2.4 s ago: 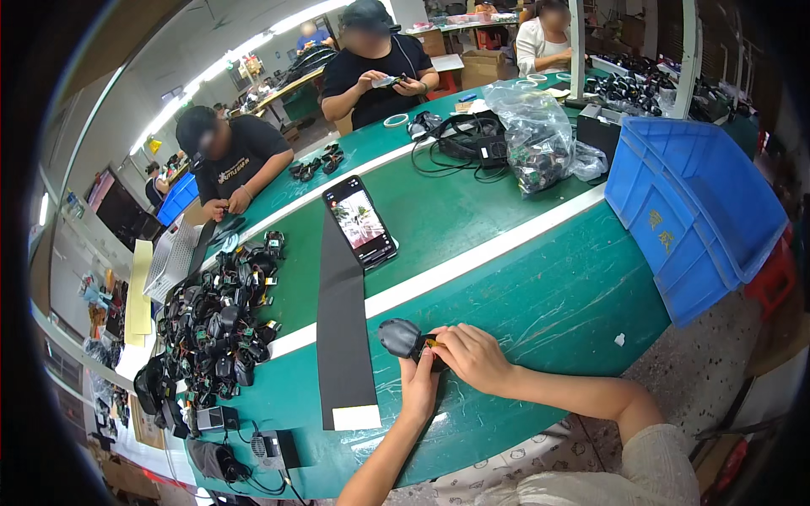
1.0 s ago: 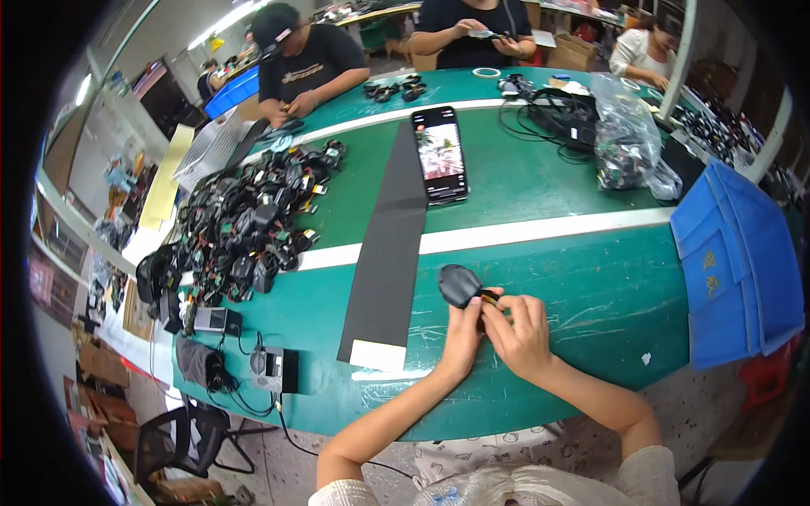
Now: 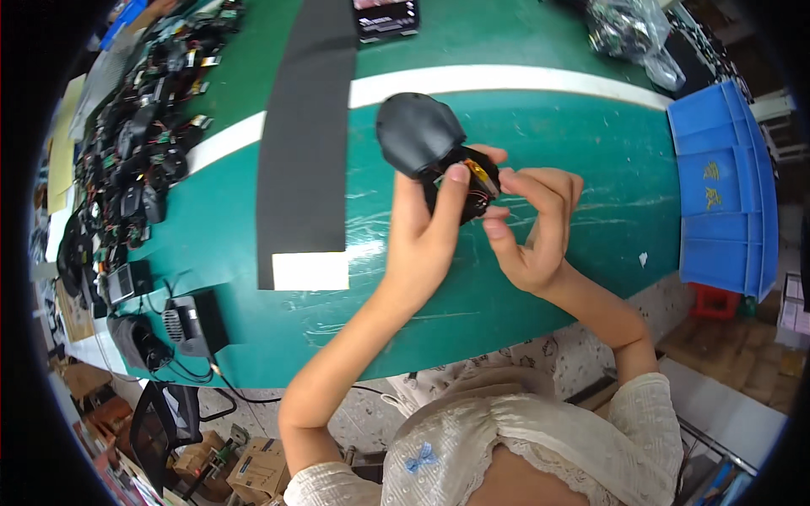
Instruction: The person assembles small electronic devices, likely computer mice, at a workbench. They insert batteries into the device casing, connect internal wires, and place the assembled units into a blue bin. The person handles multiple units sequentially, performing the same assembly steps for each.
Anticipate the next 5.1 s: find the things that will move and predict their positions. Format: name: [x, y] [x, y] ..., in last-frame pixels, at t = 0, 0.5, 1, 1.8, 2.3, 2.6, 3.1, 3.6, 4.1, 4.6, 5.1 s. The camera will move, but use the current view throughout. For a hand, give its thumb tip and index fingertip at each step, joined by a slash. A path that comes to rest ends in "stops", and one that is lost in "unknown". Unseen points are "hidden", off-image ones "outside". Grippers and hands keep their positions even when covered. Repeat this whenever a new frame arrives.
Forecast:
black device casing with battery and circuit board: [437, 154] [446, 167] [439, 167] [441, 170] [432, 169] [431, 169] [434, 165] [427, 160] [411, 162] [408, 160] [426, 158]
left hand: [458, 163]/[465, 142] [482, 195]/[478, 158] [484, 189]/[484, 166] [457, 179]/[482, 169] [460, 200]/[473, 171] [459, 215]/[463, 168] [399, 156]/[467, 153] [399, 148]/[470, 146] [439, 172]/[456, 166] [423, 165]/[427, 160] [447, 175]/[436, 154]
right hand: [483, 213]/[502, 177] [495, 208]/[510, 185] [497, 202]/[504, 182] [494, 196]/[493, 178] [485, 201]/[486, 182] [483, 196]/[479, 179] [487, 190]/[483, 160] [485, 203]/[465, 182] [474, 220]/[459, 194] [473, 196]/[478, 166] [475, 193]/[475, 168]

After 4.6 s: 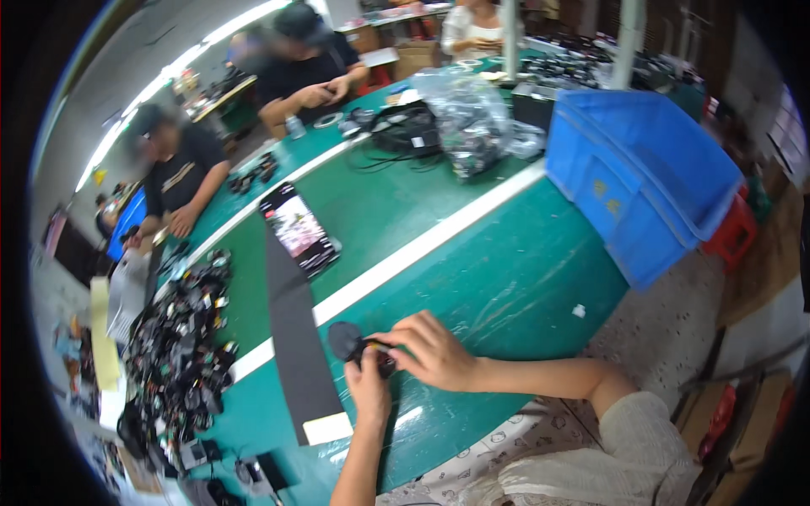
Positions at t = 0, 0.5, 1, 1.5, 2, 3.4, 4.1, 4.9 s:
black device casing with battery and circuit board: [357, 347] [369, 341] [369, 342] [370, 341] [378, 339] [371, 344] [363, 348] [360, 345]
left hand: [372, 345]/[376, 340] [389, 345]/[382, 333] [388, 346]/[379, 335] [393, 344]/[385, 331] [365, 341]/[390, 326] [391, 345]/[397, 341] [371, 341]/[378, 342] [374, 340]/[372, 337]
right hand: [398, 353]/[389, 337] [400, 351]/[393, 337] [401, 352]/[392, 338] [404, 349]/[393, 334] [409, 344]/[396, 324] [406, 328]/[398, 332] [392, 323]/[393, 327] [394, 318]/[397, 325]

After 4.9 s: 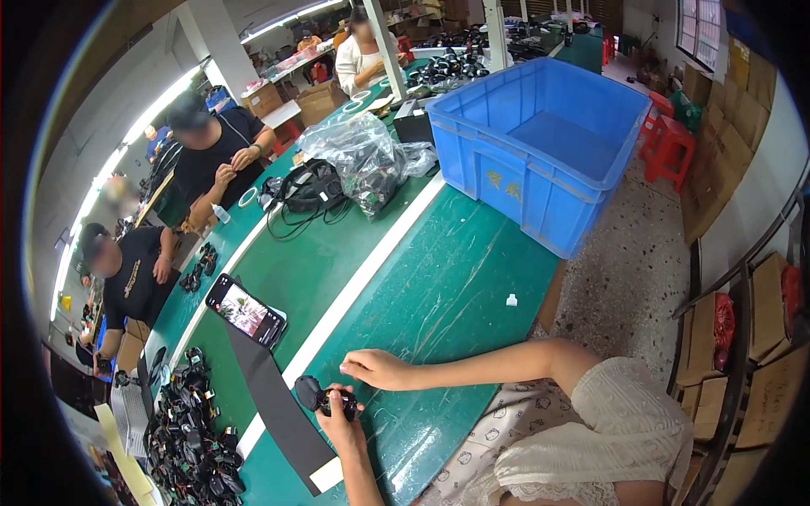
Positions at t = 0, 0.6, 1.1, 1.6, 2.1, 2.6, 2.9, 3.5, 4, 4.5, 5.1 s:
black device casing with battery and circuit board: [324, 398] [323, 399] [370, 397] [374, 388] [372, 387] [367, 367] [365, 368] [365, 368] [371, 371] [369, 374] [365, 376]
left hand: [333, 390]/[333, 388] [329, 394]/[332, 390] [361, 401]/[374, 385] [369, 393]/[378, 369] [375, 394]/[381, 372] [376, 391]/[385, 375] [372, 393]/[386, 380] [376, 397]/[389, 386] [373, 391]/[383, 374] stops
right hand: [343, 367]/[351, 370] [334, 367]/[342, 371] [338, 366]/[345, 389] [349, 360]/[348, 378] [350, 346]/[348, 368] [358, 326]/[353, 345] [354, 326]/[349, 346] [355, 327]/[349, 349] [354, 330]/[350, 353] [353, 334]/[349, 355] [348, 339]/[346, 360]

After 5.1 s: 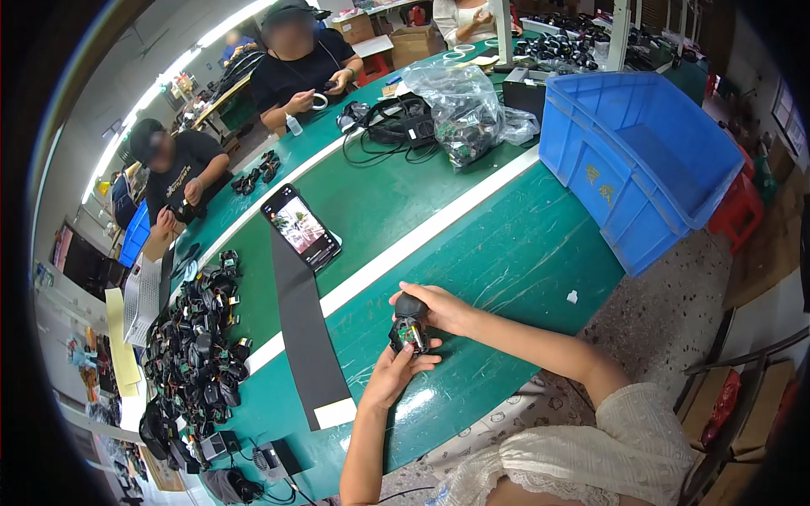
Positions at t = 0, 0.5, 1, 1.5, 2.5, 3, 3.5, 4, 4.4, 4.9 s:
black device casing with battery and circuit board: [409, 325] [405, 329] [425, 361] [499, 444] [521, 443] [523, 446] [531, 444] [525, 432] [557, 392] [520, 379]
left hand: [408, 342]/[421, 331] [402, 338]/[416, 334] [422, 370]/[434, 363] [491, 455]/[496, 442] [518, 466]/[515, 442] [516, 464]/[521, 443] [520, 459]/[534, 443] [509, 434]/[528, 420] [529, 416]/[544, 380] [507, 405]/[512, 374]
right hand: [405, 283]/[395, 303] [401, 286]/[391, 304] [434, 317]/[416, 331] [516, 413]/[498, 421] [537, 413]/[520, 425] [541, 416]/[526, 433] [551, 417]/[530, 430] [536, 399]/[517, 403] [583, 334]/[547, 345] [535, 316]/[493, 334]

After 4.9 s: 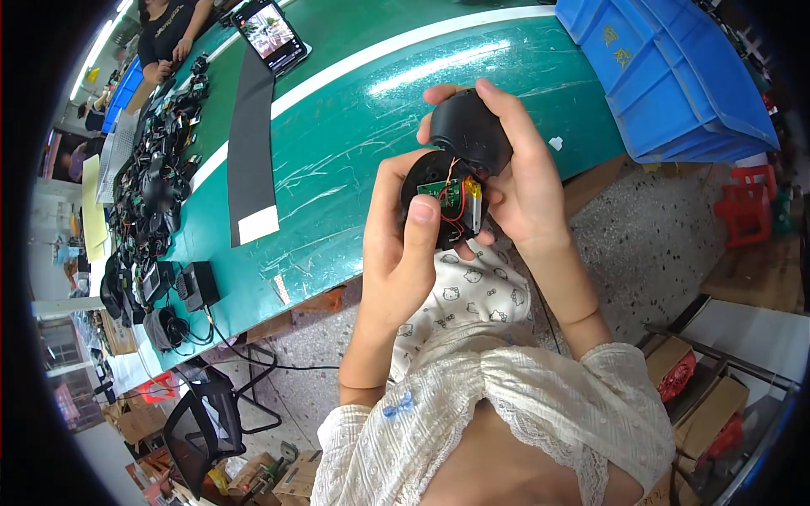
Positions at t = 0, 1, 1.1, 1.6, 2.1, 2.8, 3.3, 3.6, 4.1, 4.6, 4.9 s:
black device casing with battery and circuit board: [456, 171] [447, 171] [446, 168] [452, 168] [460, 121] [474, 113] [457, 116] [510, 110] [758, 176] [720, 73] [672, 56]
left hand: [418, 187]/[447, 166] [452, 224]/[425, 162] [472, 213]/[431, 163] [496, 228]/[422, 159] [471, 196]/[413, 126] [491, 175]/[430, 117] [466, 166]/[424, 124] [515, 164]/[486, 118] [477, 147]/[473, 122] [457, 133]/[462, 128] [455, 133]/[460, 125]
right hand: [492, 84]/[433, 107] [491, 74]/[425, 94] [488, 75]/[426, 96] [484, 73]/[424, 91] [498, 42]/[439, 51] [537, 36]/[468, 35] [511, 50]/[459, 46] [577, 68]/[529, 54] [771, 122]/[741, 94] [732, 53]/[720, 59] [663, 39]/[662, 52]

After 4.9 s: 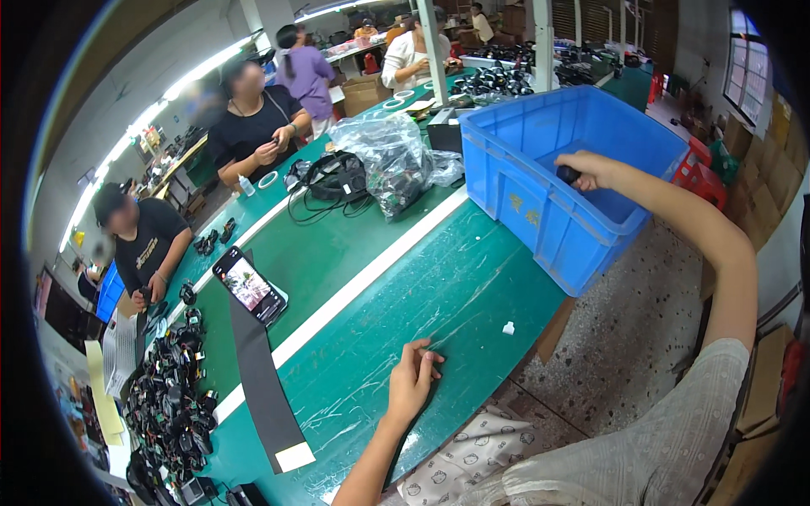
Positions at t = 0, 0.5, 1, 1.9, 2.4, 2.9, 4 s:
black device casing with battery and circuit board: [568, 175] hidden hidden [585, 177] stops
blue plastic bin: [570, 177] [570, 177] [570, 177] [577, 199] [565, 203] [559, 190] [569, 178]
left hand: [428, 352]/[429, 343] [435, 354]/[432, 342] [439, 354]/[435, 342] [414, 371]/[409, 362] [420, 385]/[419, 364] [448, 370]/[438, 345] [193, 405]/[181, 389]
right hand: [556, 161]/[560, 174] [558, 167]/[562, 178] [605, 176]/[613, 166] [591, 248]/[602, 233] [616, 264]/[614, 247] [626, 221]/[620, 219] [396, 373]/[400, 373]

